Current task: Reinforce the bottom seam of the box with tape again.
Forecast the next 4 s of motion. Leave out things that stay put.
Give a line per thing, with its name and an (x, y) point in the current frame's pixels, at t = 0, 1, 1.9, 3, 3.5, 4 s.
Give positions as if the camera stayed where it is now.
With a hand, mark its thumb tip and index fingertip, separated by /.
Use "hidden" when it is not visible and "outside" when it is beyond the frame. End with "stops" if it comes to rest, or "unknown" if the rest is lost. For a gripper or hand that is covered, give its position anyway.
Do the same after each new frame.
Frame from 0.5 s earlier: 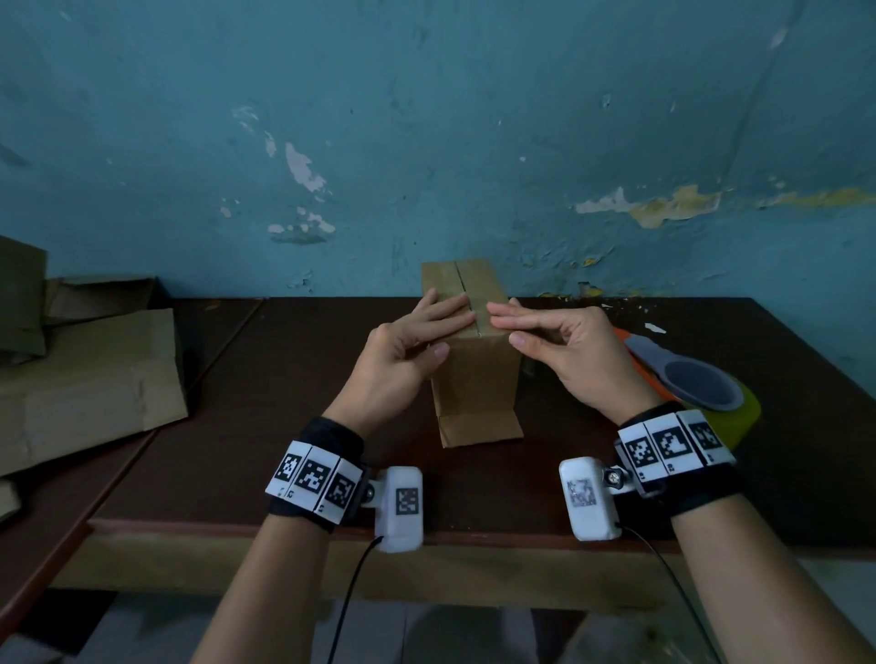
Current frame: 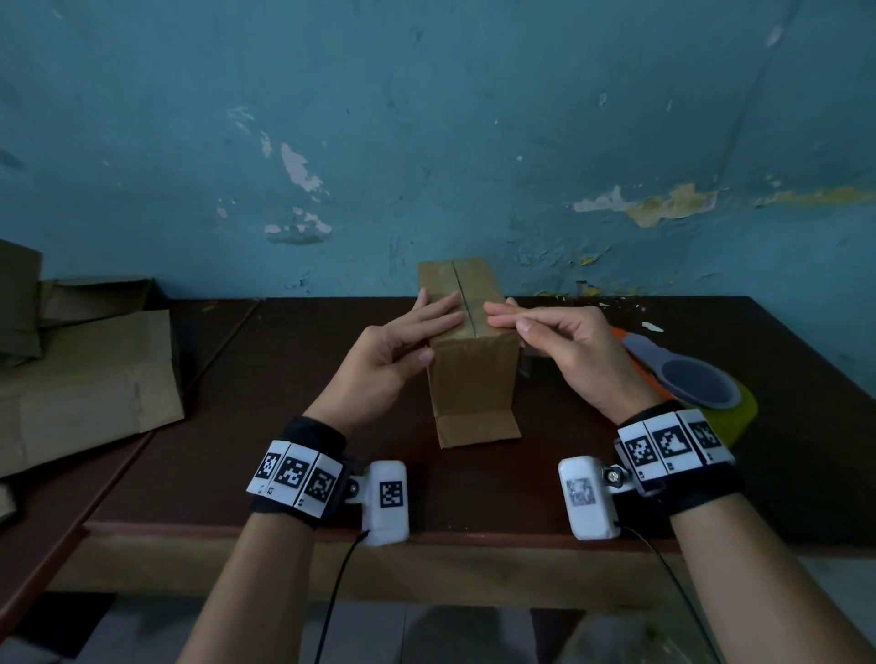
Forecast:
left hand: (428, 356)/(455, 318) (450, 376)/(453, 317) (451, 374)/(452, 315) (449, 383)/(450, 317) (453, 371)/(452, 317) (436, 376)/(450, 318)
right hand: (519, 327)/(497, 321) (523, 358)/(494, 322) (505, 347)/(496, 319) (499, 371)/(502, 299) (500, 371)/(501, 300) (510, 366)/(504, 302)

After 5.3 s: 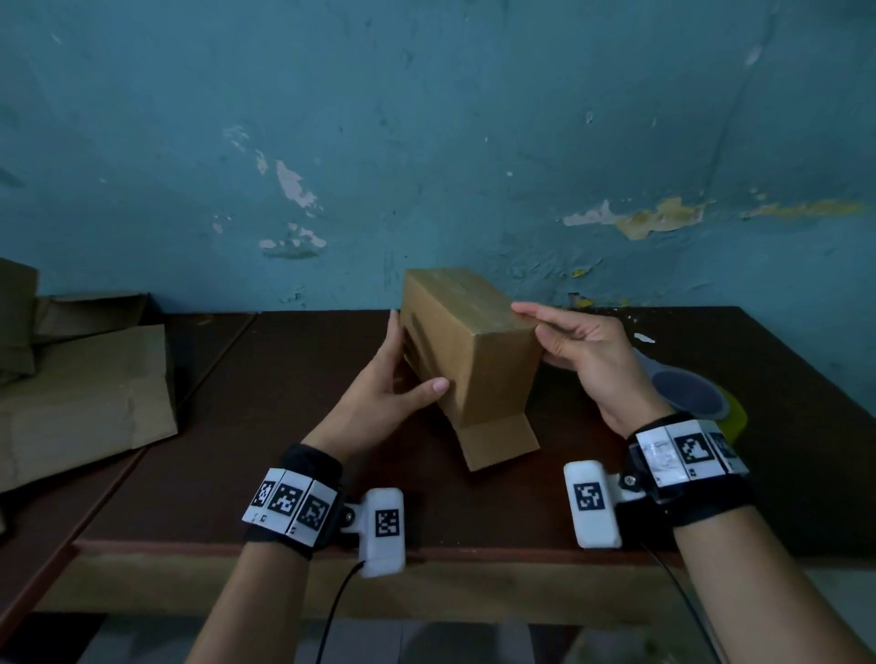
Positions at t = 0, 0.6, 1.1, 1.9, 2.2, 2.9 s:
small brown cardboard box: (469, 356) (469, 347) (465, 337) (449, 341) (452, 345) (462, 356)
left hand: (452, 383)/(397, 303) (421, 408)/(368, 301) (420, 376)/(381, 317) (384, 328)/(324, 296) (400, 335)/(348, 299) (392, 318)/(353, 273)
right hand: (535, 330)/(518, 304) (567, 312)/(553, 299) (563, 316)/(548, 310) (521, 342)/(512, 340) (526, 353)/(515, 330) (537, 365)/(512, 356)

